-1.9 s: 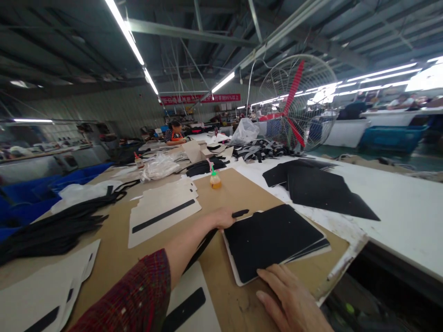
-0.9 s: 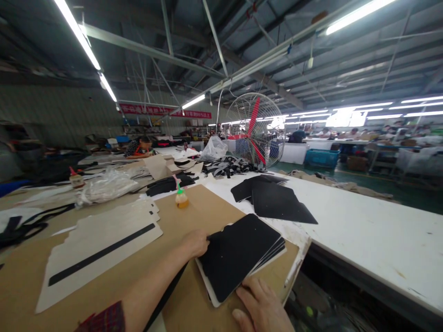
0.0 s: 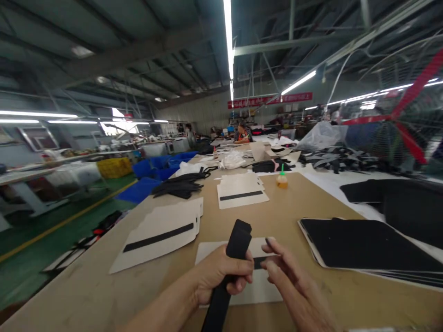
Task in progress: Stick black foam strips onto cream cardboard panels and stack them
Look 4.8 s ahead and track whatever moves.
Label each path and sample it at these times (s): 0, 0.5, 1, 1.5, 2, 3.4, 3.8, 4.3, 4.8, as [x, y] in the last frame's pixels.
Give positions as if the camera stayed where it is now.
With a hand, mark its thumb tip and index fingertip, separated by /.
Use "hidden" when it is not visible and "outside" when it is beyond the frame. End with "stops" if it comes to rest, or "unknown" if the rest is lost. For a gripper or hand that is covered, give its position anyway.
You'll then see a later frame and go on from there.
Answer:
bundle of black foam strips: [225, 281] [218, 300] [228, 305] [222, 304] [230, 315] [168, 298] [167, 299] [165, 298] [165, 296]
black foam strip: hidden hidden hidden [252, 282] [257, 282] [244, 251] [245, 252] [247, 254] [243, 255]
left hand: [257, 268]/[251, 264] [251, 281]/[252, 268] [253, 275]/[251, 273] [250, 275]/[254, 279] [250, 289]/[250, 292] [200, 280]/[207, 272] [199, 281]/[207, 271] [196, 284]/[208, 271] [194, 284]/[207, 270]
right hand: [274, 266]/[268, 244] [242, 265]/[242, 246] [245, 272]/[243, 247] [268, 253]/[270, 259] [259, 256]/[259, 266] [211, 247]/[210, 251] [216, 247]/[214, 247] [268, 241]/[271, 243] [268, 240]/[271, 241]

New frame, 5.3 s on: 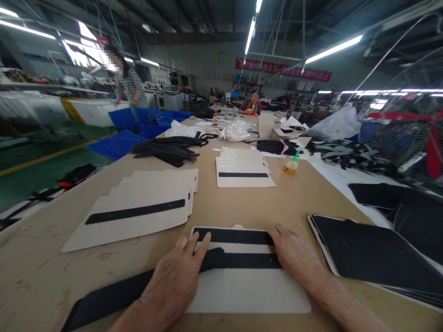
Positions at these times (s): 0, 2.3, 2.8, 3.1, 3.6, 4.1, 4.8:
bundle of black foam strips: [145, 285] hidden hidden hidden [150, 312] outside outside
cream cardboard panel with black stripe: [244, 172] [244, 172] [241, 172] [242, 173] [247, 257] [249, 289] [249, 289]
black foam strip: [237, 236] [352, 227] stops
right hand: [281, 241]/[269, 238] [307, 194]/[304, 187] [259, 181]/[268, 176] [263, 182]/[269, 179] [297, 268]/[293, 251] [300, 327]/[287, 293] [255, 317]/[257, 272]

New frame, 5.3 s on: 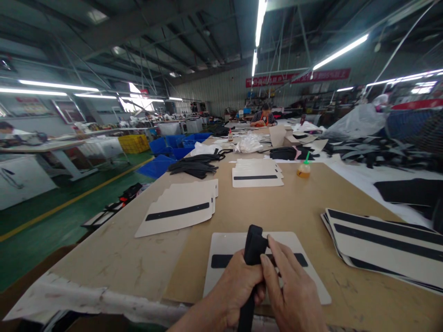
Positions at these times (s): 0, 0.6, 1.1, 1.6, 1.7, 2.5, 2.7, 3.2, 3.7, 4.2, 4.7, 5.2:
bundle of black foam strips: [250, 281] [239, 274] [207, 273] [181, 285] [181, 286] [182, 285] [182, 285] [181, 284] [178, 282] [178, 281] [180, 275] [179, 274]
black foam strip: hidden [255, 267] [336, 250] [266, 241] [262, 241] [252, 240] [252, 240] [257, 238] [253, 239] stops
left hand: [279, 266]/[270, 277] [263, 253]/[267, 258] [226, 281]/[224, 290] [214, 271]/[226, 261] [215, 273]/[226, 261] [214, 279]/[224, 261] [214, 281]/[225, 261] [212, 279]/[225, 260] [209, 275]/[224, 257] [208, 276]/[224, 257] [210, 265]/[227, 241] [210, 262]/[225, 242]
right hand: [266, 262]/[265, 238] [282, 247]/[274, 251] [328, 210]/[328, 213] [242, 231]/[241, 239] [238, 232]/[238, 240] [231, 236]/[232, 241] [231, 236]/[232, 241] [263, 244]/[253, 234] [291, 239]/[293, 239] [290, 237]/[293, 234] [289, 244]/[270, 236] [296, 248]/[273, 236]

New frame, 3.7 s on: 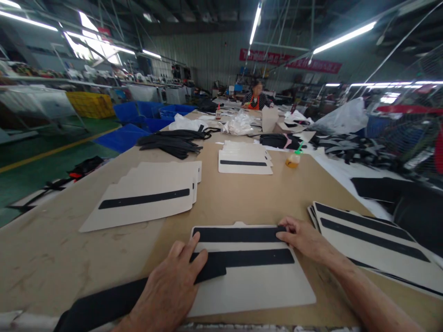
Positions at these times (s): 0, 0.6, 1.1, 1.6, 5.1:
bundle of black foam strips: [142, 291] [142, 290] [144, 285] [142, 283] [179, 320]
left hand: [184, 279]/[204, 254] [183, 279]/[204, 254] [186, 268]/[209, 236] [187, 263]/[206, 237] [225, 304]/[216, 298]
right hand: [279, 234]/[280, 233] [278, 231]/[280, 228] [278, 241]/[257, 230] [284, 244]/[260, 229] [267, 294]/[256, 260]

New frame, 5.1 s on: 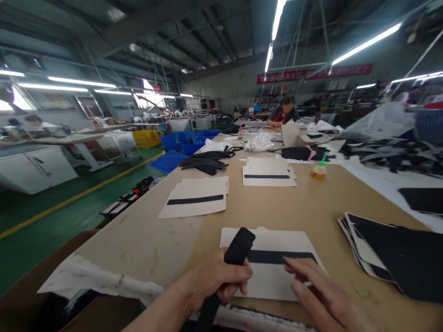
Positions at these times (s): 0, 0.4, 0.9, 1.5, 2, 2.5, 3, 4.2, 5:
bundle of black foam strips: [223, 281] [240, 280] [231, 271] [196, 267] [196, 269] [197, 270] [197, 269] [193, 267] [205, 254]
black foam strip: hidden hidden [252, 259] [340, 239] [268, 236] [263, 236] [266, 235] [264, 235] [258, 234]
left hand: [255, 274]/[247, 276] [272, 278]/[259, 272] [264, 255]/[262, 257] [221, 263]/[232, 261] [228, 265]/[236, 252] [230, 269]/[236, 250] [227, 268]/[235, 250] [221, 266]/[234, 249] [224, 255]/[232, 237]
right hand: [290, 281]/[280, 255] [266, 264]/[262, 241] [285, 247]/[281, 247] [306, 211]/[304, 211] [245, 229]/[243, 233] [243, 231]/[241, 235] [282, 234]/[275, 227] [297, 234]/[299, 232] [308, 248]/[289, 231]

